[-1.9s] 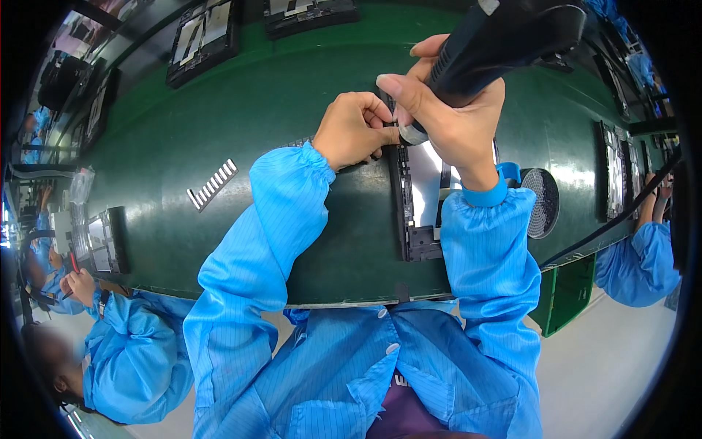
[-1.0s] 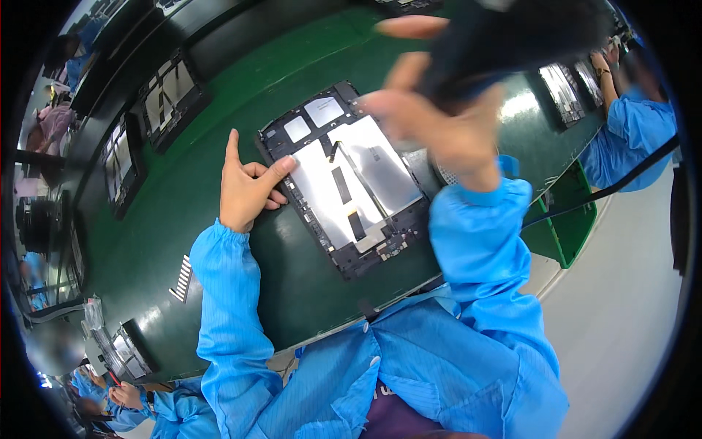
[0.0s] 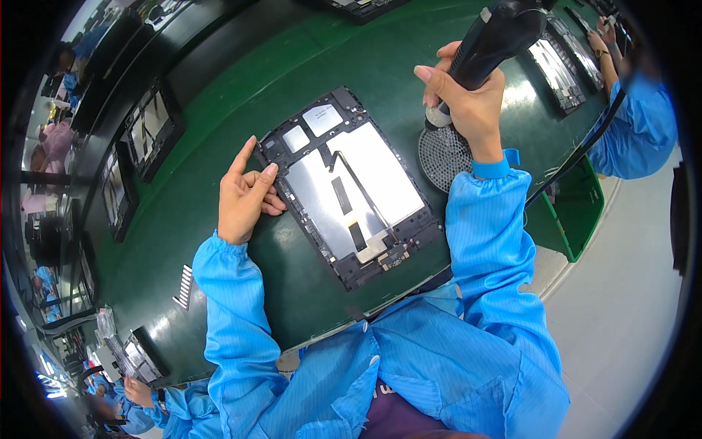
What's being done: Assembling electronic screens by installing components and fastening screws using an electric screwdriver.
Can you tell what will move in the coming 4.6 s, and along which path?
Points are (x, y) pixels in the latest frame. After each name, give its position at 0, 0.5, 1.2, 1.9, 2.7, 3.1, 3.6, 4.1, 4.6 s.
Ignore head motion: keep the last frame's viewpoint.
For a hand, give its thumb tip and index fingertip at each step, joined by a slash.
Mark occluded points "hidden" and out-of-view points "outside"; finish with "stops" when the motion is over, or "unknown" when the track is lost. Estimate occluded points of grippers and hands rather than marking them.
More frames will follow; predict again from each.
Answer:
black electric screwdriver: (488, 46) (479, 44) (345, 61) (227, 109) (371, 92) (368, 99) (372, 89) (518, 41) (470, 37)
tablet screen assembly: (349, 187) (349, 187) (349, 187) (349, 187) (216, 77) (162, 133) stops
tablet screen assembly: (151, 126) (151, 126) (151, 126) (151, 126) (151, 126) (151, 126) (97, 172) (259, 194) (339, 197)
left hand: (274, 165)/(256, 141) (349, 306)/(328, 282) outside (382, 363)/(382, 343) (205, 135)/(199, 122) (132, 218)/(123, 189) (95, 206)/(83, 195) (231, 269)/(215, 244) (366, 289)/(358, 264)
right hand: (421, 70)/(437, 55) (398, 61)/(421, 27) unknown

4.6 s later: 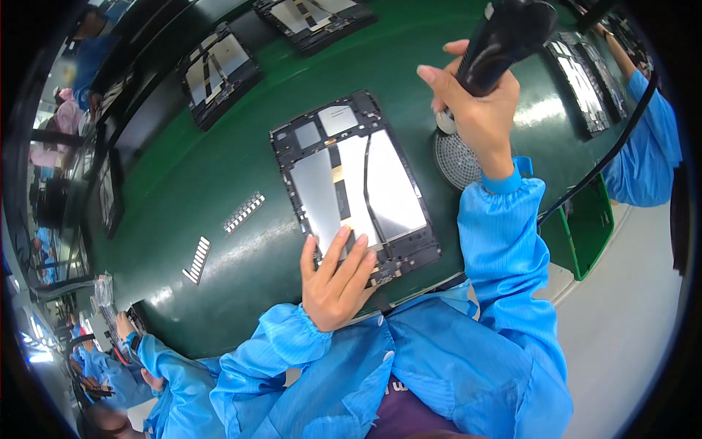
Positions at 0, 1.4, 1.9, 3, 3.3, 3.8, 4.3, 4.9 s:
black electric screwdriver: (499, 49) (518, 73) (500, 57) (418, 91) (297, 119) (240, 104) (251, 115) (499, 75)
tablet screen assembly: (353, 189) (337, 199) stops
left hand: (369, 282)/(366, 256) (216, 228)/(212, 226) (275, 237)/(271, 238) (281, 190)/(282, 188) (287, 191)/(281, 188) (286, 187)/(281, 189) (290, 184)/(288, 182) (283, 194)/(274, 196)
right hand: (424, 70)/(445, 50) (441, 82)/(459, 62) (421, 71)/(441, 55) (336, 118)/(357, 52) (246, 172)/(238, 112) (211, 181)/(216, 151) (219, 199)/(216, 167) (421, 86)/(444, 56)

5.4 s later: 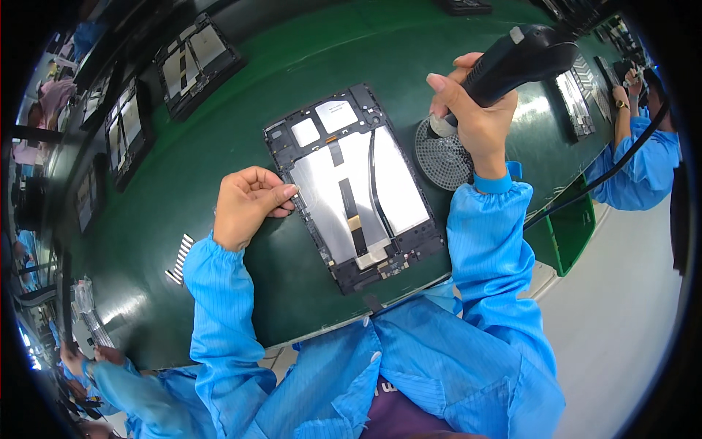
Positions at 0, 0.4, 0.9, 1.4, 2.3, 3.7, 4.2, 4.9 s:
black electric screwdriver: (513, 66) (505, 64) (468, 63) (277, 60) (273, 72) (417, 93) (389, 97) (520, 73)
tablet screen assembly: (197, 64) (197, 64) (197, 64) (197, 64) (197, 64) (197, 64) (133, 101) (331, 178)
left hand: (292, 187)/(284, 186) (287, 189)/(284, 187) (294, 193)/(296, 190) (296, 192)/(298, 192) (297, 192)/(300, 191) (188, 118)/(189, 93) (124, 145)/(118, 126) (294, 268)/(300, 238)
right hand: (436, 77)/(453, 63) (429, 78)/(446, 63) (375, 78)/(405, 33) (226, 141)/(238, 105) (228, 158)/(228, 122) (357, 136)/(371, 88) (348, 139)/(360, 95) (553, 86)/(473, 46)

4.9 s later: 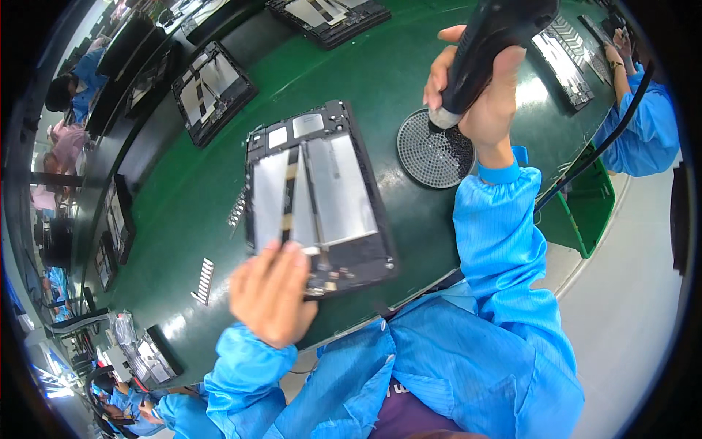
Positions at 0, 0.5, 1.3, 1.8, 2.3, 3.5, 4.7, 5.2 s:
black electric screwdriver: (488, 49) (468, 49) (494, 59) (503, 66) (443, 75) (252, 119) (515, 42) (505, 43)
tablet screen assembly: (316, 198) (355, 200) stops
strip of small metal brackets: (237, 206) (237, 206) (277, 220) (275, 215) hidden hidden (263, 210) (263, 210)
left hand: (300, 285)/(298, 257) (260, 221)/(243, 216) (258, 232)/(253, 217) (249, 236)/(246, 228) (296, 201)/(294, 198) (303, 191)/(301, 196) (261, 228)/(248, 229) (280, 241)/(263, 250)
right hand: (525, 55)/(434, 34) (496, 50)/(427, 39) (534, 63)/(459, 36) (551, 73)/(464, 36) (542, 90)/(383, 42) (282, 118)/(232, 132) (550, 70)/(458, 2) (435, 68)/(448, 49)

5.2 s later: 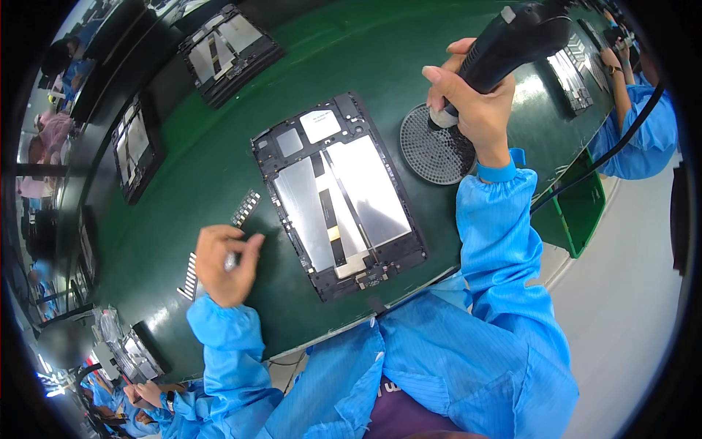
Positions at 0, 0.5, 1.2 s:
black electric screwdriver: (507, 49) (500, 52) (236, 93)
left hand: (262, 240)/(245, 249) (383, 288)/(368, 288) (273, 229)/(267, 227)
right hand: (430, 70)/(446, 50) (420, 78)/(437, 54) (206, 184)/(203, 149)

